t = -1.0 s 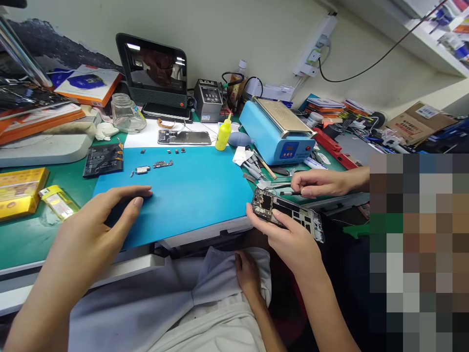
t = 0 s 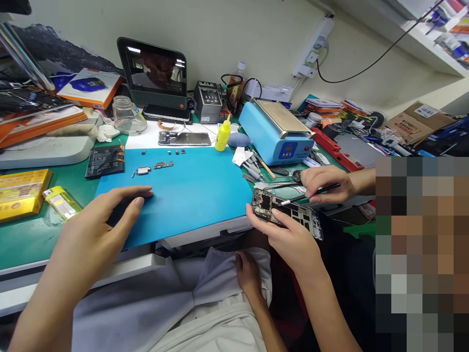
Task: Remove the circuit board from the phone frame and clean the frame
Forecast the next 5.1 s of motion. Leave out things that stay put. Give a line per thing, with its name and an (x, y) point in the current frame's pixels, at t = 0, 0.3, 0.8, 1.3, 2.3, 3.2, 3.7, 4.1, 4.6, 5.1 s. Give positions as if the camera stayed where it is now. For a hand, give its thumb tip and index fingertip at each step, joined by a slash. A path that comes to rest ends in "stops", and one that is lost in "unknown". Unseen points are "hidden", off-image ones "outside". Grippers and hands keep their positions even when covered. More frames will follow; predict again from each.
right hand: (266, 210)/(247, 202) (266, 213)/(246, 205) (266, 214)/(247, 206) (266, 214)/(249, 206) (263, 214)/(250, 205) (266, 213)/(252, 205) (264, 213)/(260, 205) (264, 215)/(260, 206) (265, 210)/(258, 205) (269, 211)/(254, 205)

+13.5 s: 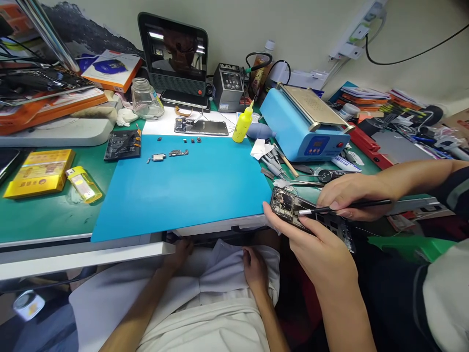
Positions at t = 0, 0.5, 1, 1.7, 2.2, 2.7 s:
right hand: (299, 215)/(278, 206) (294, 212)/(278, 209) (294, 213)/(277, 208) (301, 211)/(275, 210) (304, 213)/(279, 208) (299, 211)/(268, 207)

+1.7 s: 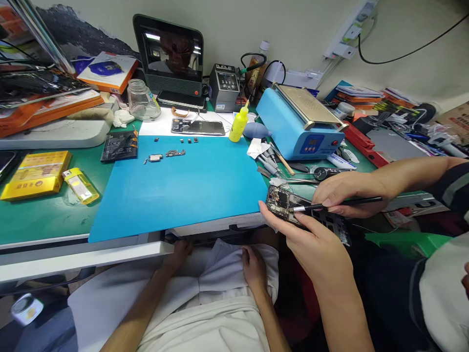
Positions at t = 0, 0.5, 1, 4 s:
right hand: (296, 207)/(271, 207) (298, 209)/(275, 205) (294, 208)/(264, 204) (277, 219)/(262, 209)

